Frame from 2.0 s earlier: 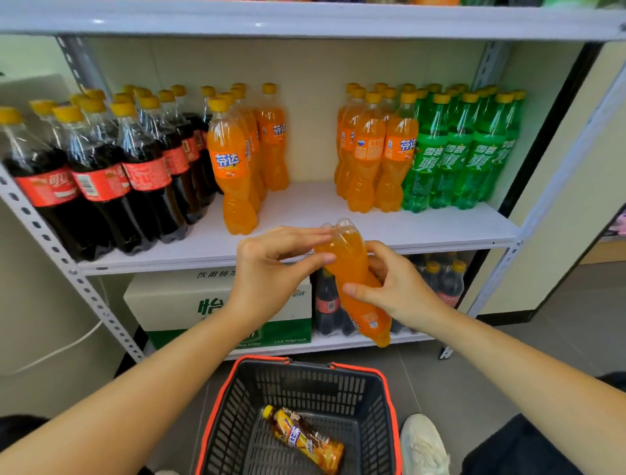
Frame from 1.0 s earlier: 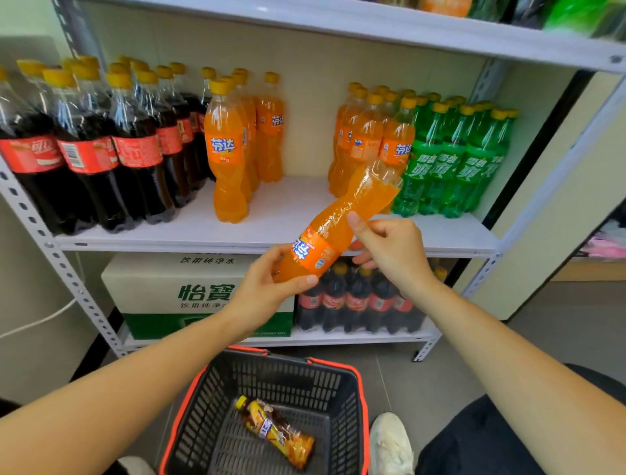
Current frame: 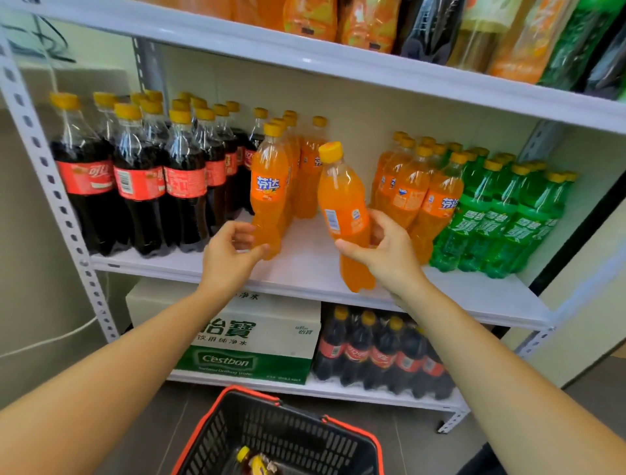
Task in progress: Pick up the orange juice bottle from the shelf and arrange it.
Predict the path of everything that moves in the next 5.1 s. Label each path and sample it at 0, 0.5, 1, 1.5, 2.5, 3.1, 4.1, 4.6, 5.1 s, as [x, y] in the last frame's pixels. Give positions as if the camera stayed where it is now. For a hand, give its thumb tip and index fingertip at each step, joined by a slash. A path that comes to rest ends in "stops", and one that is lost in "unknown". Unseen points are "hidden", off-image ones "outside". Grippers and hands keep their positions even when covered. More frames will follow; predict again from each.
orange Fanta bottle: [346, 217] [313, 187] [311, 176] stops
orange Fanta bottle: [407, 199] [407, 199] [407, 199] [407, 199] [402, 203] [389, 268] [383, 271] [374, 263] [383, 261]
left hand: [268, 247]/[256, 233] [268, 240]/[256, 219] [268, 239]/[257, 219] [280, 253]/[277, 239] [402, 229]/[391, 212] [376, 286]/[384, 280] [371, 319]/[357, 284] [338, 288]/[348, 285] [350, 294]/[341, 274]
right hand: [334, 241]/[351, 211] [302, 201]/[316, 189] [301, 200]/[315, 185] [344, 233]/[350, 217] [396, 266]/[411, 242] [412, 241]/[397, 229] [407, 249]/[417, 236] [408, 255]/[412, 240] [410, 252]/[416, 244]

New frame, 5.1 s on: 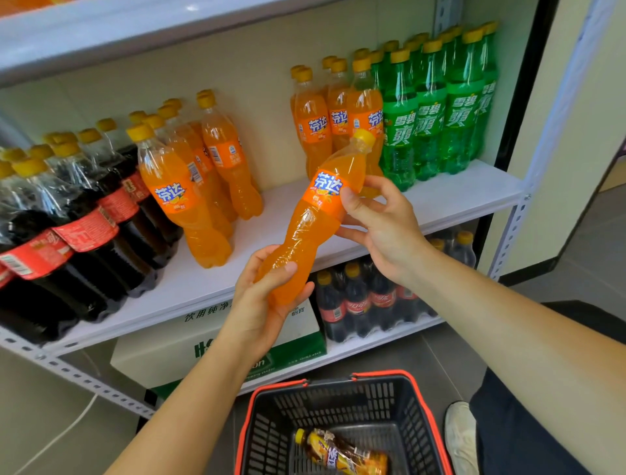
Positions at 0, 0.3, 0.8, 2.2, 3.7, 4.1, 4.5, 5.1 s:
orange Fanta bottle: [315, 217] [310, 215] [323, 239] [323, 292] [326, 314] [329, 305] [332, 293] [290, 241]
left hand: [297, 267]/[287, 248] [286, 255]/[292, 251] [308, 279]/[302, 259] [274, 251]/[269, 238] [311, 276]/[320, 270] [299, 276]/[309, 248] [291, 276]/[300, 254] [295, 292]/[276, 259]
right hand: [340, 194]/[349, 181] [336, 206]/[346, 180] [320, 220]/[327, 194] [310, 298]/[304, 247] [336, 328]/[322, 281] [335, 321]/[330, 270] [336, 290]/[331, 257] [330, 243]/[332, 208]

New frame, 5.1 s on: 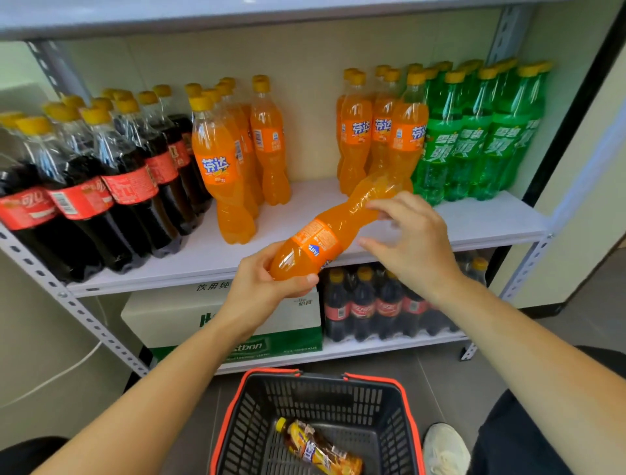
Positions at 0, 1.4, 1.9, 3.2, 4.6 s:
orange Fanta bottle: [331, 229] [254, 155] [256, 146] stops
orange Fanta bottle: [356, 132] [356, 132] [355, 132] [301, 232] [317, 227]
left hand: [318, 280]/[303, 247] [244, 223]/[220, 205] [244, 224]/[221, 205] [306, 216]/[299, 203] [317, 197]/[297, 161]
right hand: [357, 241]/[366, 209] [261, 189]/[279, 178] [321, 173]/[346, 163] [290, 271]/[318, 239] [323, 271]/[328, 241]

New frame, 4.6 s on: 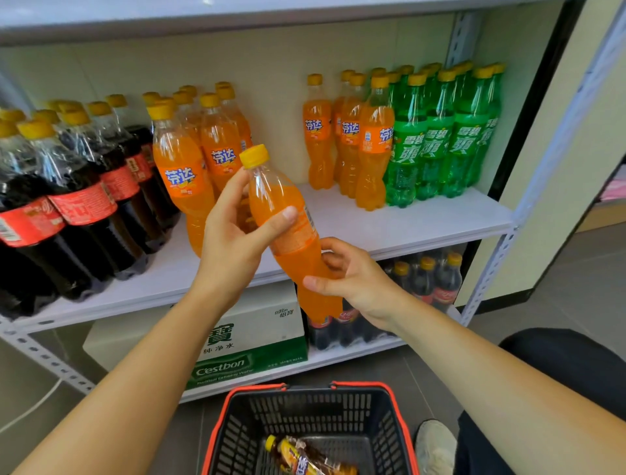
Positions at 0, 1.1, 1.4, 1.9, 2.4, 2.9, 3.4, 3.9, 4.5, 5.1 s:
orange Fanta bottle: [291, 235] [315, 257] [328, 253] [323, 254] [297, 199] [229, 178] [225, 176] stops
orange Fanta bottle: [319, 132] [319, 132] [319, 132] [319, 132] [319, 132] [319, 132] [319, 132] [319, 132] [316, 136] [297, 192]
orange Fanta bottle: [375, 144] [375, 144] [375, 144] [375, 144] [375, 144] [375, 144] [375, 144] [375, 144] [366, 146] [369, 182]
left hand: [289, 205]/[266, 168] [285, 208]/[260, 175] [263, 210]/[257, 208] [278, 227]/[246, 206] [248, 188]/[218, 147] [209, 228]/[179, 204] [216, 243]/[177, 211] [302, 196]/[305, 185] [328, 143]/[306, 131] [300, 177]/[299, 171]
right hand: [301, 280]/[305, 249] [337, 294]/[332, 257] [367, 305]/[358, 228] [377, 255]/[369, 248] [293, 250]/[298, 224] [235, 226]/[242, 202] [244, 232]/[249, 208] [364, 193]/[382, 176] [351, 170]/[376, 160] [364, 195]/[353, 180]

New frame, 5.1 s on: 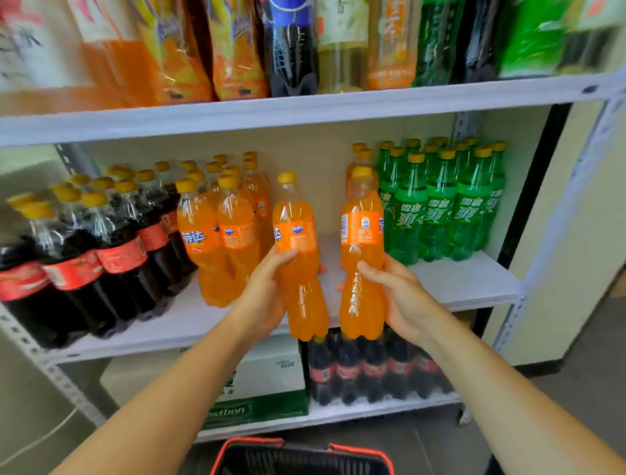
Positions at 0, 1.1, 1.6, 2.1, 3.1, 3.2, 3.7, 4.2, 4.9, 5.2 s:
orange Fanta bottle: [298, 257] [265, 328] [259, 331] [256, 334] [257, 408] [254, 403] [243, 352] [219, 347] [294, 224] [303, 202]
orange Fanta bottle: [362, 254] [349, 305] [348, 318] [357, 316] [382, 358] [380, 351] [380, 297] [385, 293] [351, 226] [349, 219]
left hand: [300, 246]/[302, 237] [273, 328]/[283, 307] [269, 335]/[280, 312] [266, 324]/[276, 310] [281, 414]/[273, 352] [276, 398]/[269, 349] [215, 320]/[254, 316] [226, 312]/[240, 299] [310, 233]/[289, 214] [317, 207]/[294, 195]
right hand: [355, 266]/[350, 248] [347, 296]/[332, 293] [346, 302]/[327, 303] [349, 307]/[337, 299] [378, 399]/[370, 333] [378, 375]/[372, 334] [408, 273]/[379, 287] [396, 269]/[382, 273] [337, 235]/[347, 218] [336, 245]/[347, 218]

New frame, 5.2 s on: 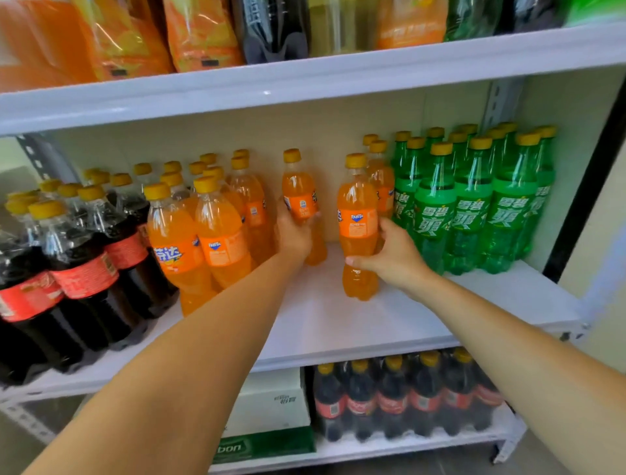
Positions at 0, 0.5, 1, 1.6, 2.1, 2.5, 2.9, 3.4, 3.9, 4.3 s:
orange Fanta bottle: [302, 207] [301, 201] [290, 186] [290, 186] [290, 186] [290, 186] hidden hidden hidden hidden
orange Fanta bottle: [359, 227] [352, 223] [291, 212] [284, 211] stops
orange Fanta bottle: [381, 186] [381, 186] [381, 186] [381, 186] [374, 200] [389, 220] [400, 229] [404, 297] [402, 435] [418, 389]
orange Fanta bottle: [360, 184] [360, 184] [360, 184] [360, 184] [360, 184] [365, 190] [355, 207] [311, 315] outside outside
left hand: [321, 211]/[295, 198] [310, 215]/[282, 206] [304, 304]/[305, 281] [315, 285]/[320, 278] [341, 225]/[341, 217] [375, 226]/[363, 210] [370, 241]/[351, 227] [329, 346]/[322, 304] [276, 467]/[248, 389] [281, 461]/[258, 389]
right hand: [343, 258]/[356, 225] [344, 265]/[353, 237] [292, 254]/[298, 228] [354, 250]/[370, 237] [361, 232]/[384, 226] [372, 257]/[392, 248] [387, 267]/[403, 250] [376, 333]/[394, 287] [384, 436]/[403, 365] [385, 430]/[409, 362]

